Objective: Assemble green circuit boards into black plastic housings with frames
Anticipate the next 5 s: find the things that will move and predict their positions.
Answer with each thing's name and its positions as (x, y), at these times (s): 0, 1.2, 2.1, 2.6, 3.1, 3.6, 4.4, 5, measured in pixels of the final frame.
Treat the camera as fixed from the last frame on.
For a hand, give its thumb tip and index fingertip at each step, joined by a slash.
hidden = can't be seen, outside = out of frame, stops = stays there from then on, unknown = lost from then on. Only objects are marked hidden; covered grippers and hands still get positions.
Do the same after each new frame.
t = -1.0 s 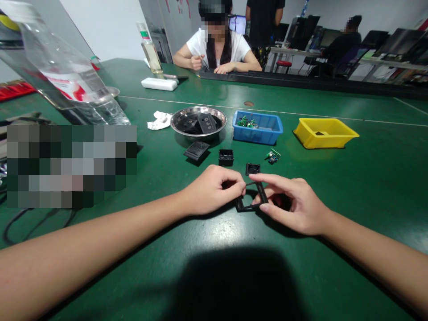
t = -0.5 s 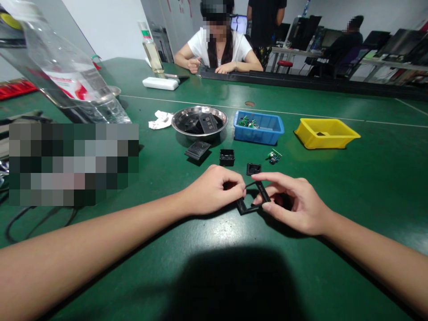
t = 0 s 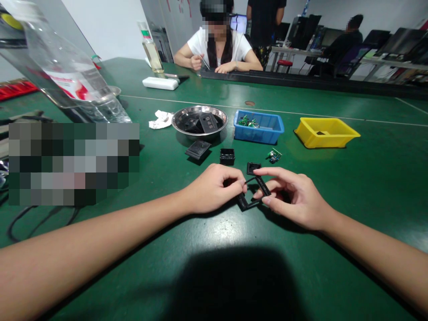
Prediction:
black rectangular plastic frame: (253, 193) (257, 175) (256, 179) (255, 185) (254, 188) (253, 190) (257, 194) (257, 189)
left hand: (245, 184)/(244, 196) (245, 186)/(239, 191) (244, 187)/(237, 191) (244, 188)/(245, 188) (243, 185)/(242, 190) (240, 184)/(241, 192) (253, 189)/(246, 197) (253, 186)/(249, 191)
right hand: (262, 201)/(252, 176) (263, 192)/(266, 168) (267, 185)/(264, 169) (266, 187)/(260, 175) (265, 194)/(259, 181) (263, 199)/(256, 185) (265, 185)/(259, 184) (264, 197)/(255, 182)

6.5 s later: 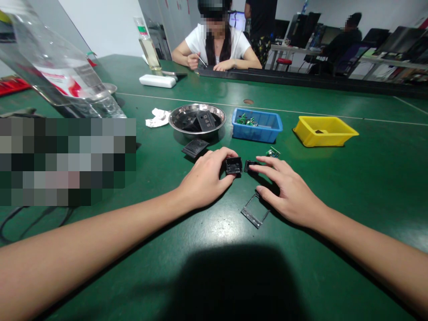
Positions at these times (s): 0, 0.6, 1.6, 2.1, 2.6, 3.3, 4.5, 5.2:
black box-shaped plastic housing: (233, 166) (234, 167) (241, 171) (242, 170) (237, 168) (234, 168) (236, 168) (239, 171)
small black square plastic cover: (251, 167) (258, 173) (260, 176) stops
small green circuit board: (272, 153) (272, 153) (272, 153) (272, 153) (272, 153) (269, 157) (281, 154) (276, 156)
left hand: (234, 173)/(237, 162) (233, 174)/(238, 162) (239, 180)/(241, 167) (240, 179)/(241, 166) (238, 178)/(238, 163) (234, 178)/(235, 163) (236, 178)/(237, 163) (242, 181)/(241, 165)
right hand: (259, 186)/(249, 169) (263, 183)/(251, 174) (264, 184)/(252, 172) (264, 183)/(254, 175) (266, 181)/(259, 181) (272, 170)/(265, 159) (287, 149)/(282, 164) (272, 163)/(273, 161)

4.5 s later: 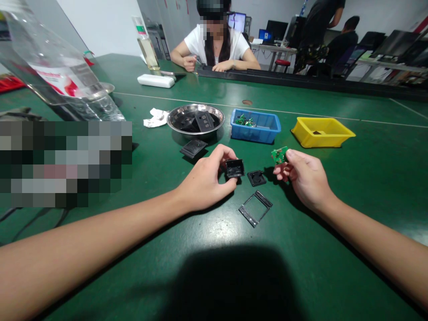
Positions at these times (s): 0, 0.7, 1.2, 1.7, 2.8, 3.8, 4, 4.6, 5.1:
black box-shaped plastic housing: (234, 169) (237, 171) (242, 173) (241, 179) (248, 194) (252, 193) (249, 187) (252, 188) (249, 186)
small green circuit board: (279, 155) (274, 157) (273, 157) (274, 163) (259, 186) hidden hidden hidden hidden
left hand: (235, 178)/(236, 164) (240, 182)/(240, 166) (248, 187)/(242, 170) (247, 190)/(239, 173) (258, 215)/(257, 188) (252, 200)/(257, 184) (251, 197)/(253, 180) (254, 203)/(255, 177) (256, 202)/(250, 181)
right hand: (284, 151)/(280, 165) (270, 164)/(271, 162) (276, 160)/(272, 159) (272, 169)/(275, 167) (252, 202)/(254, 196) (257, 194)/(256, 191) (258, 194)/(260, 189) (256, 193)/(258, 188) (255, 195)/(254, 193)

